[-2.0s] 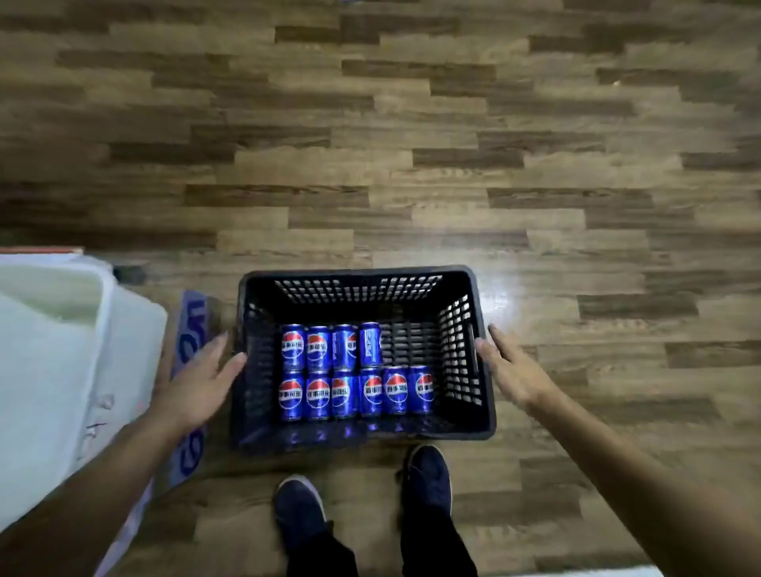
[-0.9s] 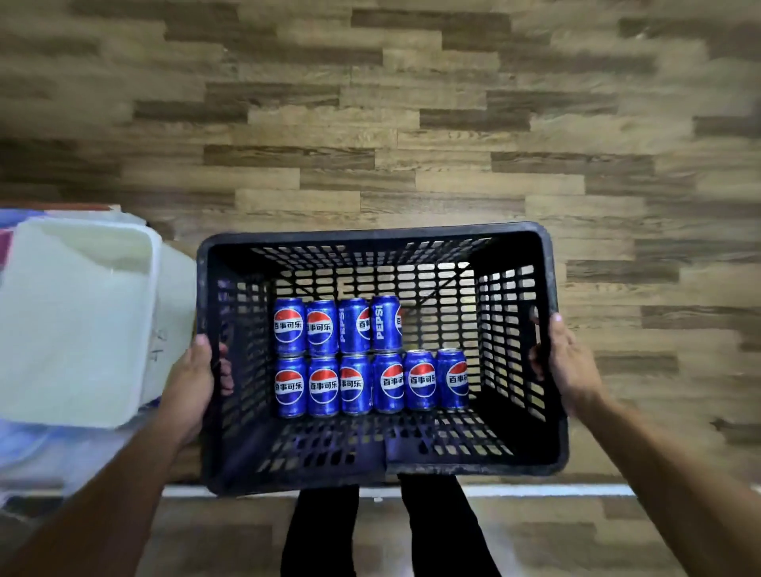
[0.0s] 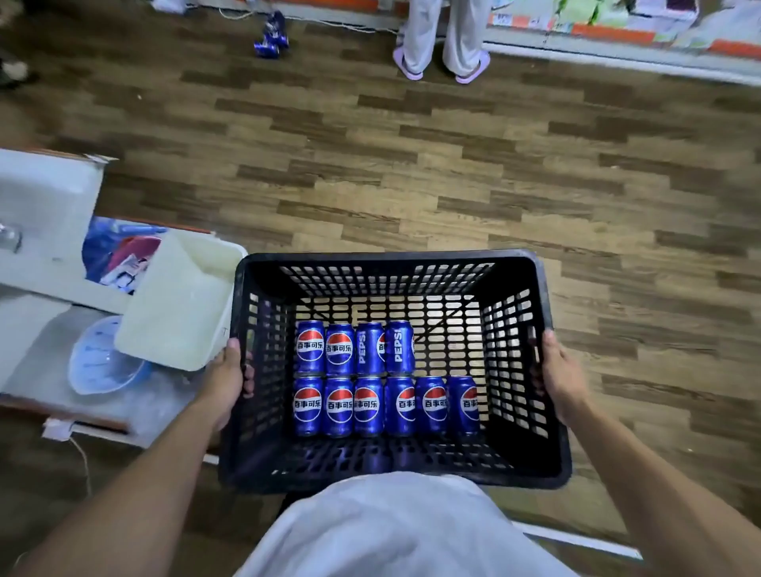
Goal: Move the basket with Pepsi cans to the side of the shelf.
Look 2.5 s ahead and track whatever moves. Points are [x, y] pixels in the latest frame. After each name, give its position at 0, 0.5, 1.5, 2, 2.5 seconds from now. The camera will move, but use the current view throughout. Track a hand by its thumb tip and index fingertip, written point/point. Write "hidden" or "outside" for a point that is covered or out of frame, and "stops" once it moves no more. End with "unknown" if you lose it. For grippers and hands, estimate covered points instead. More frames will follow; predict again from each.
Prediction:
black plastic basket: [392, 369] [365, 222] [262, 17] outside outside
blue Pepsi can: [370, 349] [340, 210] [234, 16] outside outside
blue Pepsi can: [400, 347] [367, 209] [249, 1] outside outside
blue Pepsi can: [309, 347] [286, 210] [195, 43] outside outside
blue Pepsi can: [339, 350] [313, 212] [216, 31] outside outside
blue Pepsi can: [433, 404] [396, 249] [290, 10] outside outside
blue Pepsi can: [464, 404] [422, 245] outside outside outside
blue Pepsi can: [369, 406] [339, 253] [258, 44] outside outside
blue Pepsi can: [401, 404] [368, 252] [275, 28] outside outside
left hand: [232, 337]/[252, 358] [224, 200]/[243, 219] [144, 25]/[164, 35] outside outside
right hand: [547, 326]/[525, 348] [497, 168]/[481, 192] unknown

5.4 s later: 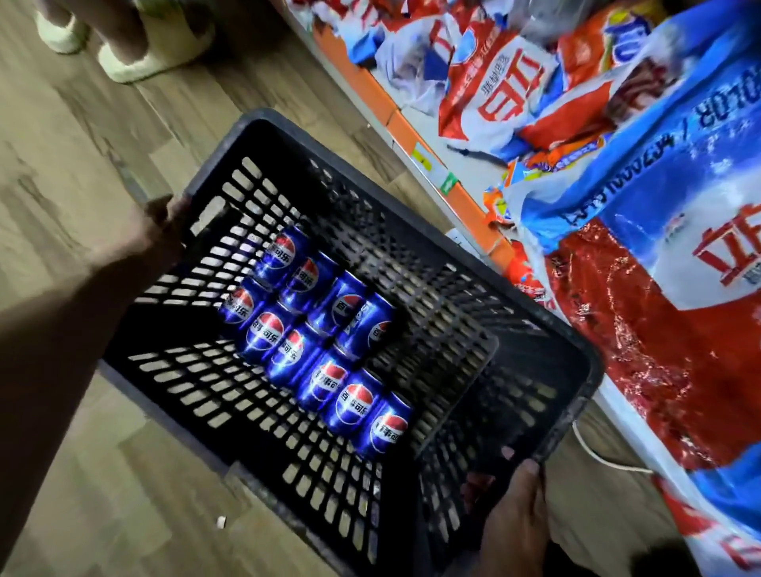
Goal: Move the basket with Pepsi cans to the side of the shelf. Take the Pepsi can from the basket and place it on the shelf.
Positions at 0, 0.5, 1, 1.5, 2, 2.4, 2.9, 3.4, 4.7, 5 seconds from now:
blue Pepsi can: hidden hidden [368, 310] [368, 310] [368, 310] [379, 303] [388, 311] [334, 460] hidden hidden
blue Pepsi can: hidden hidden [394, 335] [394, 335] [394, 335] [400, 332] [420, 341] [523, 515] hidden hidden

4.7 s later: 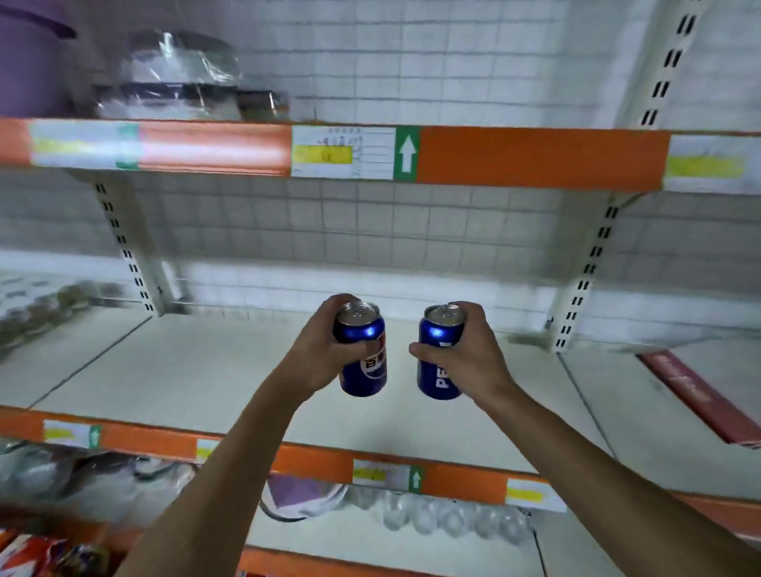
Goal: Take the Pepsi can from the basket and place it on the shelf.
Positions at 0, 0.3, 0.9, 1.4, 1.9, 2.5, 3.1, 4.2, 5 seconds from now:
blue Pepsi can: [361, 349] [410, 328] [407, 312] [397, 311] stops
blue Pepsi can: [441, 351] [467, 331] [438, 312] [439, 314] [429, 311] stops
left hand: [378, 348]/[366, 309] [420, 330]/[413, 302] [415, 318]/[412, 290] [402, 317]/[396, 284] [403, 311]/[396, 285] [369, 369]/[358, 338] outside outside outside
right hand: [409, 348]/[443, 310] [440, 328]/[468, 302] [422, 320]/[443, 288] [435, 333]/[443, 297] [417, 325]/[437, 293] [382, 368]/[398, 338] outside outside outside

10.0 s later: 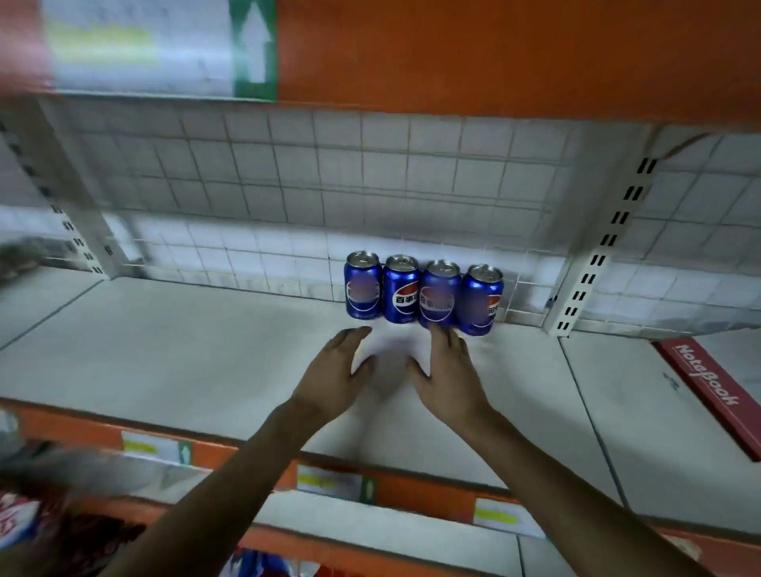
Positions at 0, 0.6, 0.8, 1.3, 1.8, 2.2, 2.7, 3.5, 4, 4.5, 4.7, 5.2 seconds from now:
blue Pepsi can: outside outside outside outside outside outside outside outside outside [39, 542] [157, 436] [318, 354]
blue Pepsi can: outside outside outside outside outside outside outside outside outside [101, 517] [253, 417] [378, 346]
left hand: [375, 354]/[372, 326] outside outside outside outside outside outside outside outside [154, 521]/[133, 438] [229, 434]/[234, 368] [341, 362]/[341, 314]
right hand: [404, 356]/[426, 316] outside outside outside outside outside outside outside outside [137, 534]/[160, 451] [262, 417]/[283, 354] [353, 338]/[384, 305]

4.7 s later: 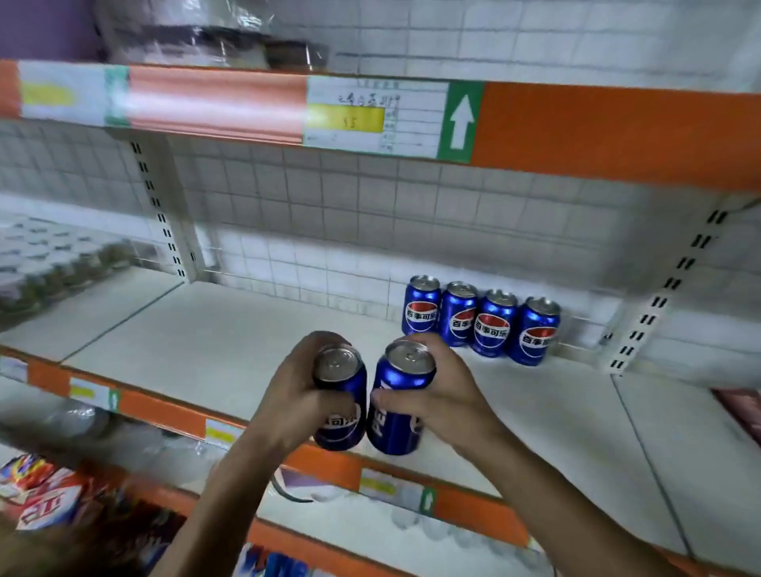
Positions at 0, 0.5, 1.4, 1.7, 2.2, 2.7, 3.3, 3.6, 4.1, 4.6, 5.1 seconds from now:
blue Pepsi can: [339, 396] [428, 357] [430, 334] [429, 325] [433, 324] [433, 324] hidden hidden hidden hidden hidden
blue Pepsi can: [401, 396] [474, 358] [470, 338] [469, 332] [473, 332] [473, 332] hidden hidden hidden hidden hidden
left hand: [349, 414]/[354, 358] [428, 370]/[430, 325] [430, 354]/[420, 307] [428, 346]/[421, 303] [424, 348]/[410, 312] [309, 453]/[293, 395] outside outside outside outside outside
right hand: [375, 404]/[392, 352] [439, 349]/[466, 323] [441, 351]/[478, 313] [446, 348]/[479, 312] [456, 353]/[495, 322] [314, 464]/[322, 408] outside outside outside outside outside

